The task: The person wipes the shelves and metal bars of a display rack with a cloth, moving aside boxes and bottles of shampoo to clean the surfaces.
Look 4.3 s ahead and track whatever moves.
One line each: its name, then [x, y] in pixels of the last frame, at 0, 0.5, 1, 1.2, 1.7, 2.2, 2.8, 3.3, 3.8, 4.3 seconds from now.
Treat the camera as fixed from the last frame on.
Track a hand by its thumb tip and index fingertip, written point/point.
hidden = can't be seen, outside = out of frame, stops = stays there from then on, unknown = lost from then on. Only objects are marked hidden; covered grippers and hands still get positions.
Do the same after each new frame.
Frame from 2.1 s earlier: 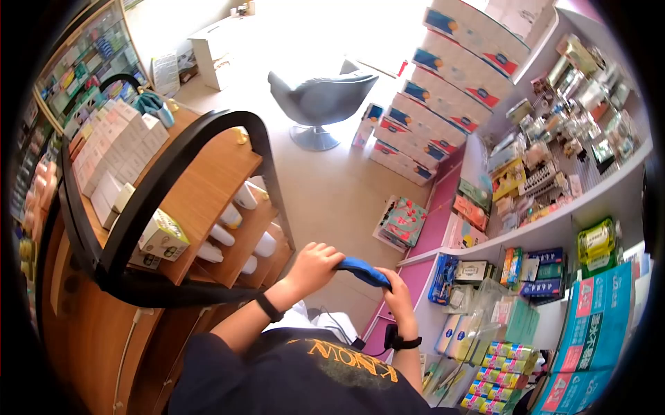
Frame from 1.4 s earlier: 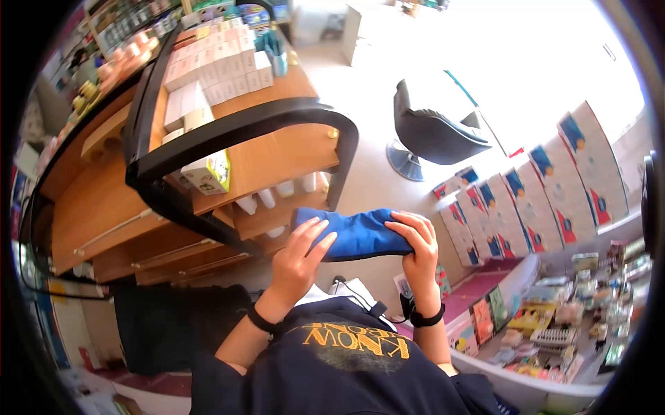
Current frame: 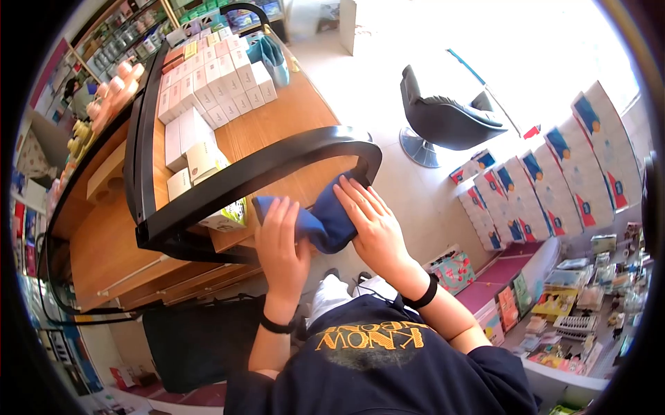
blue cleaning cloth: [321, 224] [304, 210] [355, 212] [380, 202] [354, 184] [367, 169] [360, 174] [369, 162] [354, 122] [348, 103]
left hand: [296, 231]/[297, 202] [296, 234]/[287, 207] [329, 203]/[333, 177] [351, 198]/[360, 174] [320, 210]/[319, 191] [355, 183]/[338, 184] [327, 208]/[315, 211] [340, 199]/[319, 213] [385, 166]/[382, 165] [392, 139]/[382, 133]
right hand: [361, 224]/[338, 183] [331, 180]/[320, 157] [397, 229]/[395, 206] [425, 216]/[423, 193] [382, 154]/[368, 134] [371, 140]/[356, 130] [365, 130]/[345, 120] [357, 125]/[340, 124] [327, 91]/[317, 93] [321, 80]/[310, 81]

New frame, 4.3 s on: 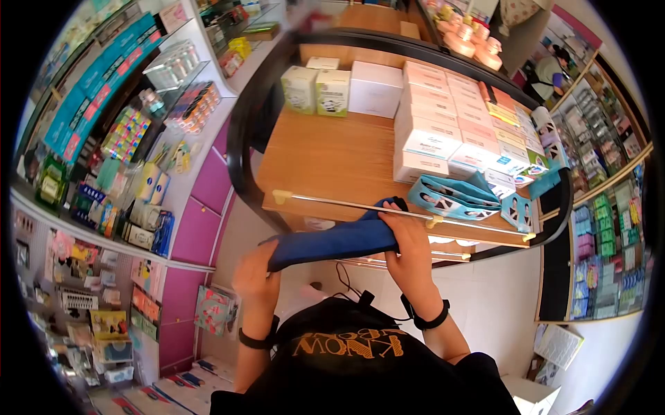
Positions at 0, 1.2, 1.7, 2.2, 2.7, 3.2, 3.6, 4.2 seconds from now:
blue cleaning cloth: [335, 242] [381, 251] [324, 240] [385, 254] [345, 241] [293, 230] [355, 245] [436, 251]
left hand: [273, 261]/[275, 244] [341, 247]/[363, 226] [280, 242]/[285, 216] [356, 248]/[370, 224] [308, 244]/[320, 216] [256, 252]/[256, 227] [303, 241]/[317, 219] [392, 245]/[414, 228]
right hand: [393, 242]/[384, 212] [423, 267]/[415, 240] [376, 251]/[363, 218] [423, 265]/[414, 237] [391, 252]/[384, 216] [320, 228]/[328, 185] [408, 259]/[406, 230] [471, 260]/[481, 237]

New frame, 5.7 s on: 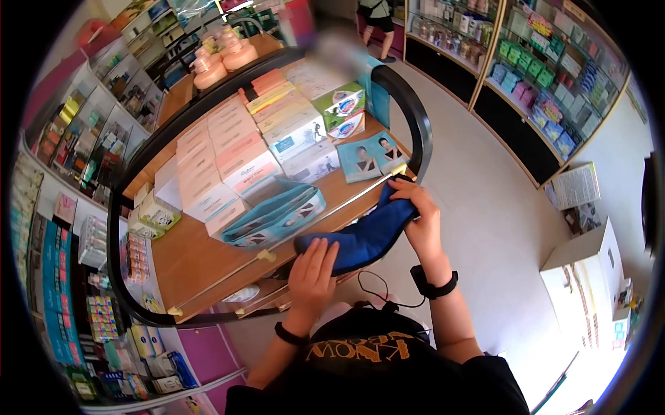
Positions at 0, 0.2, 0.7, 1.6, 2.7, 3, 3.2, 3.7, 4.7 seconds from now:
blue cleaning cloth: [366, 237] [365, 235] [322, 259] [253, 300] [206, 327] [189, 342] [185, 350] [189, 343] [219, 311]
left hand: [323, 265]/[334, 243] [329, 261]/[335, 236] [283, 292]/[282, 272] [226, 321]/[212, 302] [204, 341]/[186, 325] [199, 362]/[181, 350] [194, 369]/[177, 359] [189, 354]/[174, 342] [199, 315]/[188, 296]
right hand: [401, 207]/[395, 195] [400, 210]/[392, 195] [363, 222]/[363, 212] [293, 278]/[277, 272] [210, 298]/[186, 291] [186, 312]/[161, 308] [179, 322]/[156, 318] [195, 319]/[169, 316] [256, 301]/[220, 286]

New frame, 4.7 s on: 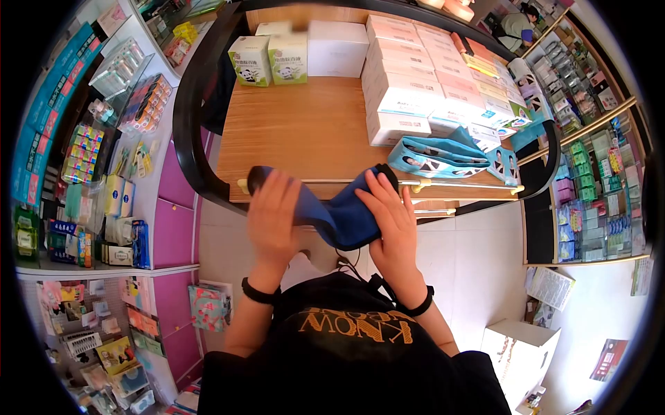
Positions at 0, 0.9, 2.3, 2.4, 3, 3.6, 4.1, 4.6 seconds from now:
blue cleaning cloth: [332, 216] [387, 221] [469, 221] [471, 221] [436, 217] [407, 225] [472, 222] [477, 218]
left hand: [285, 206]/[295, 178] [353, 216]/[375, 195] [438, 216]/[460, 204] [442, 215]/[465, 203] [371, 224]/[399, 212] [354, 223]/[381, 208] [440, 215]/[463, 209] [432, 221]/[452, 215]
right hand: [385, 225]/[363, 189] [420, 233]/[407, 210] [482, 228]/[488, 214] [483, 228]/[489, 214] [472, 224]/[477, 209] [439, 227]/[442, 216] [486, 224]/[493, 213] [497, 215]/[507, 207]

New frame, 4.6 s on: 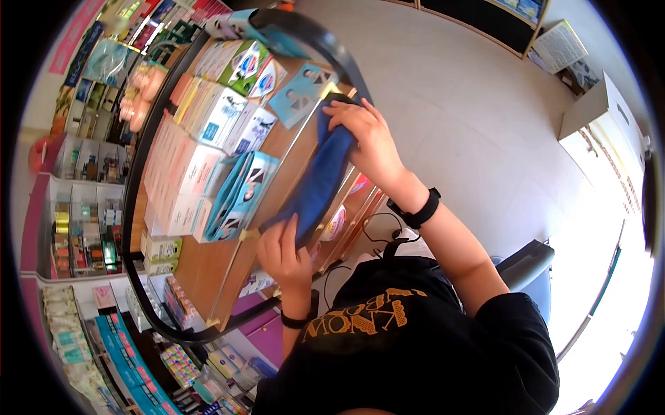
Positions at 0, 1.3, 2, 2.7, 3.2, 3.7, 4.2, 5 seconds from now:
blue cleaning cloth: [319, 179] [284, 239] [250, 301] [248, 295] [276, 250] [258, 285] [249, 318] [239, 343]
left hand: [291, 234]/[292, 215] [266, 278]/[263, 267] [244, 325]/[229, 314] [243, 317]/[223, 307] [264, 281]/[247, 265] [252, 309]/[232, 297] [259, 338]/[238, 332] [252, 361]/[233, 359]
right hand: [346, 138]/[332, 126] [314, 188]/[297, 184] [280, 273]/[259, 273] [278, 261]/[255, 264] [296, 212]/[283, 212] [266, 258]/[261, 257] [254, 291]/[233, 297] [238, 322]/[221, 329]

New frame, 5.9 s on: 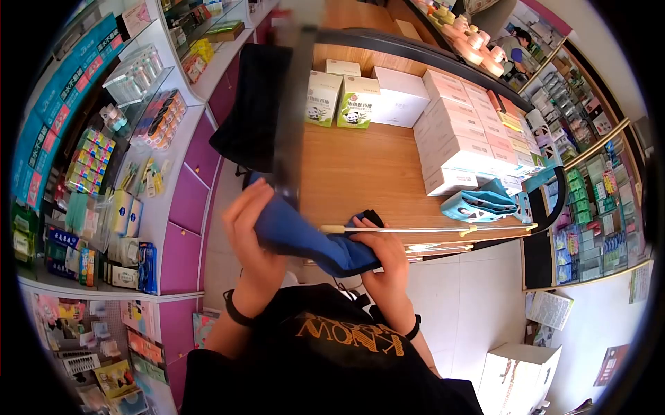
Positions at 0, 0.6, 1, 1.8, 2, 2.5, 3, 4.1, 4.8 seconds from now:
blue cleaning cloth: [312, 239] [320, 267] [304, 261] [342, 262] [354, 257] [371, 253] [376, 247] [407, 245] [413, 250]
left hand: [288, 215]/[270, 188] [292, 251]/[276, 221] [276, 252]/[269, 232] [308, 274]/[305, 277] [331, 276]/[326, 272] [350, 264]/[353, 264] [309, 266]/[328, 260] [371, 259]/[384, 249] [385, 255]/[397, 237]
right hand: [363, 253]/[356, 236] [361, 270]/[356, 252] [340, 246]/[329, 228] [387, 260]/[402, 226] [379, 269]/[401, 234] [390, 276]/[400, 241] [402, 272]/[427, 237] [417, 267]/[440, 240] [420, 270]/[439, 246]

